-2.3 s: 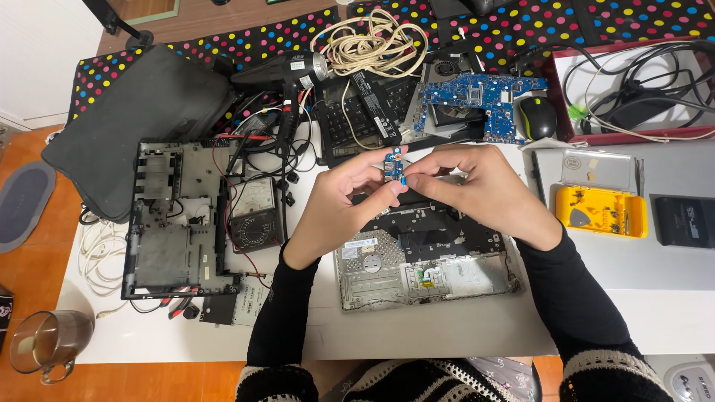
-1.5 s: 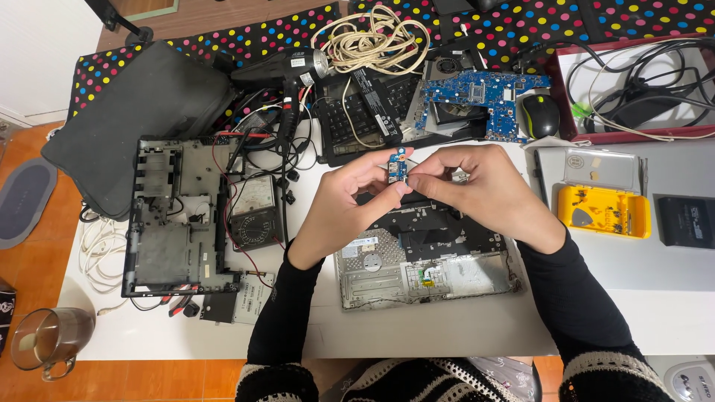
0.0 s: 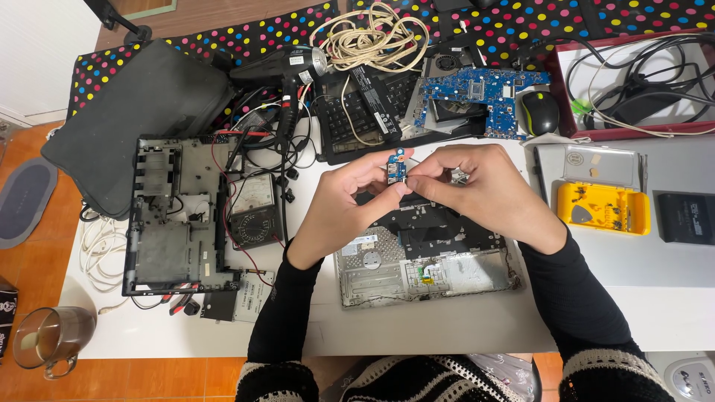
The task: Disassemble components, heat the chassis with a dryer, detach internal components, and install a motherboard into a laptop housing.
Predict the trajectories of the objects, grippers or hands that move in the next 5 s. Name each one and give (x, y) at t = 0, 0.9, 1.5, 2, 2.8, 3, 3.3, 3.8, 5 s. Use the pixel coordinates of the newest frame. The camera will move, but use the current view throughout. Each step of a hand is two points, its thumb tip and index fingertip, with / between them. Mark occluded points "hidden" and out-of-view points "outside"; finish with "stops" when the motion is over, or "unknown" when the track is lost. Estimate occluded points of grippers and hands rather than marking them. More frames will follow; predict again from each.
left hand: (402, 193)/(408, 151) (404, 196)/(409, 153) (403, 196)/(408, 154) (402, 196)/(409, 155) (402, 197)/(409, 155) (402, 197)/(408, 156) (402, 197)/(408, 158) (405, 195)/(409, 155) (384, 176)/(390, 157)
right hand: (417, 185)/(413, 181) (418, 187)/(414, 181) (418, 188)/(415, 183) (419, 188)/(414, 183) (419, 189)/(414, 184) (419, 189)/(414, 185) (419, 189)/(414, 185) (421, 189)/(411, 184) (421, 176)/(415, 161)

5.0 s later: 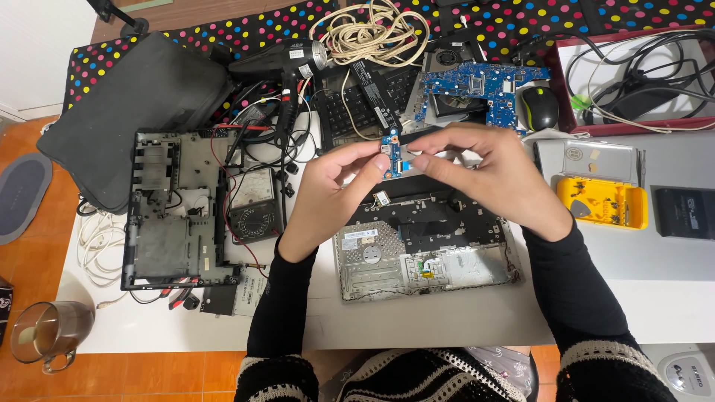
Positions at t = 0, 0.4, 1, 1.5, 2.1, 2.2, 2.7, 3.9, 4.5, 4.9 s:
small blue circuit board with white ribbon cable: (391, 155) (394, 159) (400, 163) (408, 169) (340, 190) (340, 198) (350, 213) stops
left hand: (383, 165)/(389, 146) (386, 168)/(390, 141) (390, 170)/(395, 152) (399, 177)/(401, 161) (332, 196)/(330, 165) (334, 201)/(338, 175) (349, 219)/(355, 195) (356, 228)/(353, 200) (358, 227)/(347, 201) (358, 228)/(349, 209)
right hand: (421, 165)/(415, 150) (415, 173)/(412, 157) (415, 175)/(413, 161) (424, 155)/(424, 152) (460, 180)/(451, 154) (457, 189)/(448, 164) (395, 221)/(390, 202) (392, 229)/(383, 211) stops

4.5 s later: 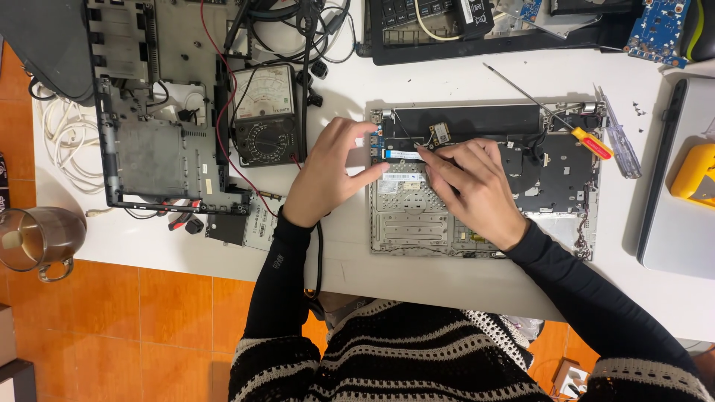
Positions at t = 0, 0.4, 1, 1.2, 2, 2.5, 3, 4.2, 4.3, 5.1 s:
screwdriver with yellow and red handle: (573, 131) (573, 131) (573, 131) (573, 131) (573, 131) (573, 131) (573, 131) (552, 138) (553, 138) (597, 139)
left hand: (385, 168)/(375, 128) (385, 168)/(375, 139) (384, 163)/(378, 144) (385, 155)/(379, 137) (380, 157)/(376, 142) (376, 160)/(373, 143) (378, 157)/(373, 141) (371, 156)/(367, 148) stops
right hand: (430, 174)/(422, 150) (431, 174)/(422, 150) (433, 175)/(424, 151) (434, 169)/(427, 146) (428, 177)/(419, 160) (424, 179)/(416, 164) (426, 178)/(419, 159) (571, 160)/(588, 140) (569, 161)/(586, 141) (613, 159)/(623, 148)

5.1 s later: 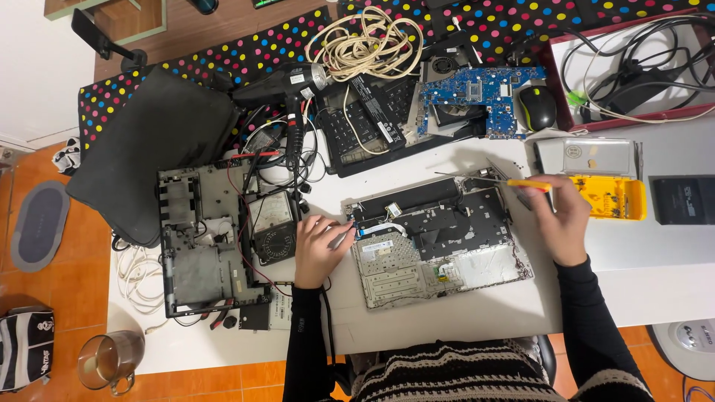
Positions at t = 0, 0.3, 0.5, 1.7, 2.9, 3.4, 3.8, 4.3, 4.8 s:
screwdriver with yellow and red handle: (508, 182) (586, 178) (665, 193) (690, 185) (623, 162) (626, 162) (628, 165) (605, 176) (601, 180)
left hand: (353, 233)/(349, 224) (353, 231)/(349, 223) (353, 229)/(349, 221) (359, 226)/(355, 218) (357, 227)/(353, 218) (351, 225)/(349, 219) (427, 215)/(426, 202) (493, 207)/(483, 189) (490, 202)/(480, 192)
right hand: (525, 193)/(528, 184) (614, 180)/(607, 176) (707, 208)/(682, 199) outside (640, 158)/(634, 160) (644, 158)/(636, 160) (659, 161)/(644, 161) (641, 176)/(621, 176) (637, 176)/(615, 177)

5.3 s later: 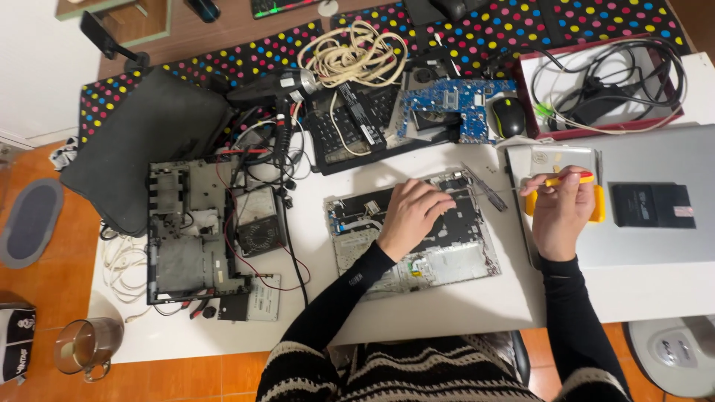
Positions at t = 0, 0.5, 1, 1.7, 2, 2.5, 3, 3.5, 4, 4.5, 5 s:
screwdriver with yellow and red handle: (546, 183) (472, 162) (442, 182) (452, 181) (447, 182) (449, 183) (448, 187) (447, 189) stops
left hand: (449, 207)/(446, 199) (381, 208)/(380, 202) (357, 195)/(358, 191) (362, 199)/(362, 196) (364, 201)/(363, 198) stops
right hand: (575, 178)/(559, 179) (494, 158)/(486, 156) (453, 183)/(450, 176) (465, 179)/(466, 171) (460, 180)/(461, 174) (461, 182)/(463, 175) (463, 186)/(466, 180) (461, 188)/(464, 183) (459, 188)/(462, 180) stops

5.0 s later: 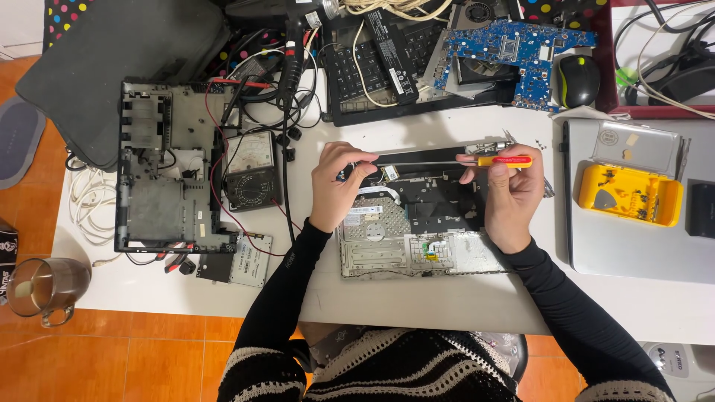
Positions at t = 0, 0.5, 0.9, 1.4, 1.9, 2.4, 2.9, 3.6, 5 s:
screwdriver with yellow and red handle: (478, 162) (474, 162) (442, 167) (429, 178) (424, 180) (420, 180) (419, 180) (419, 183) (427, 181)
left hand: (377, 167)/(374, 158) (371, 163)/(369, 158) (340, 148)/(349, 146) (324, 144)/(334, 142) (327, 146)/(335, 144) (324, 145)/(335, 141) (322, 141)/(335, 138) (325, 140)/(333, 136) (331, 148)/(331, 143)
right hand: (499, 163)/(501, 154) (495, 164)/(497, 155) (454, 175)/(466, 167) (432, 187)/(428, 172) (428, 190)/(424, 173) (425, 191)/(420, 175) (425, 190)/(419, 175) (425, 193)/(421, 177) (433, 190)/(428, 175)

